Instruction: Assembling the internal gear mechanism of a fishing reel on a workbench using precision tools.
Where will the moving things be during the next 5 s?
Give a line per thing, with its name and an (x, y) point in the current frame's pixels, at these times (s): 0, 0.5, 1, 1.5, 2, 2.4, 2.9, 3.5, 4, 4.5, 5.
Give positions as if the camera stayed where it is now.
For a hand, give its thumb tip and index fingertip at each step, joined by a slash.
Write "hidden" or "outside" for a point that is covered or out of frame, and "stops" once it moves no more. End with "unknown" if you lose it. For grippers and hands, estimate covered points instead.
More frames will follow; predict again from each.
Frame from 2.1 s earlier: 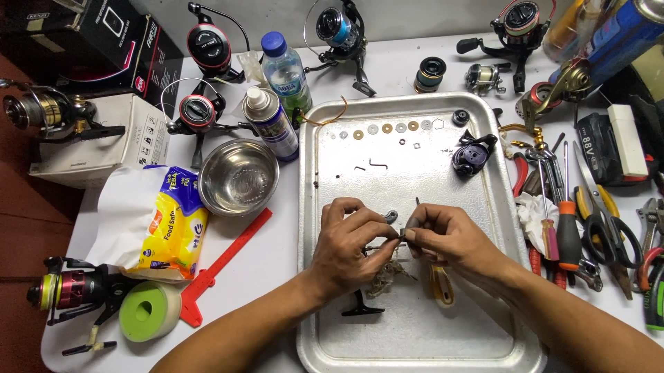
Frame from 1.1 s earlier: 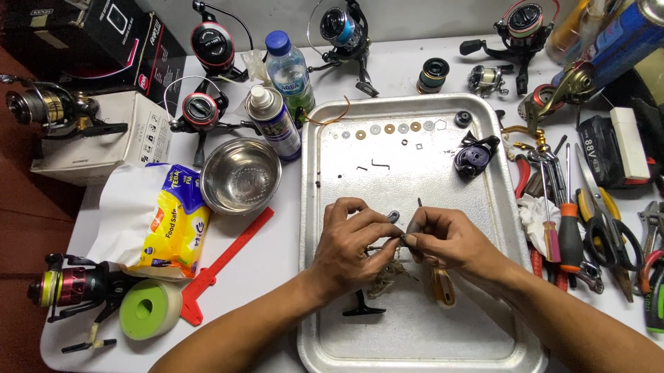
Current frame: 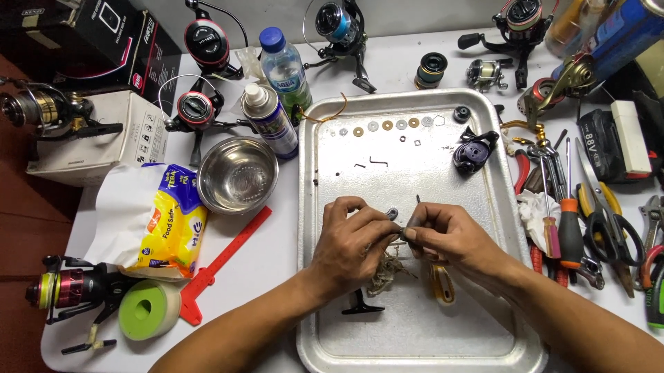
left hand: (395, 234)/(396, 229) (395, 235)/(397, 232) (401, 243)/(400, 228) (398, 238)/(402, 229) (399, 235)/(392, 232) (399, 240)/(389, 244) (396, 241)/(382, 251) (398, 246)/(383, 254) (397, 251)/(388, 251) (395, 242)/(387, 249) (395, 243)/(387, 249)
right hand: (404, 233)/(410, 237) (404, 231)/(410, 235) (406, 233)/(410, 236) (405, 235)/(412, 234) (410, 229)/(415, 226) (404, 235)/(410, 230) (401, 242)/(402, 236) (399, 245)/(404, 245) (404, 236)/(397, 241) (398, 245)/(404, 245) (396, 248)/(403, 248)

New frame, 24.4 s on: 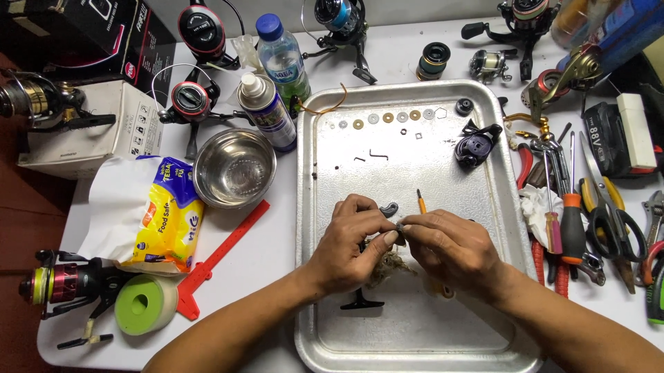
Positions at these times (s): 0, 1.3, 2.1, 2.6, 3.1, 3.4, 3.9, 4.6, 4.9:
right hand: (407, 228)/(402, 235) (407, 233)/(402, 237) (409, 229)/(405, 232) (407, 229)/(401, 233) (406, 224)/(398, 222) (409, 230)/(401, 228) (409, 228)/(403, 230) (408, 225)/(402, 225) (408, 229)/(404, 225)

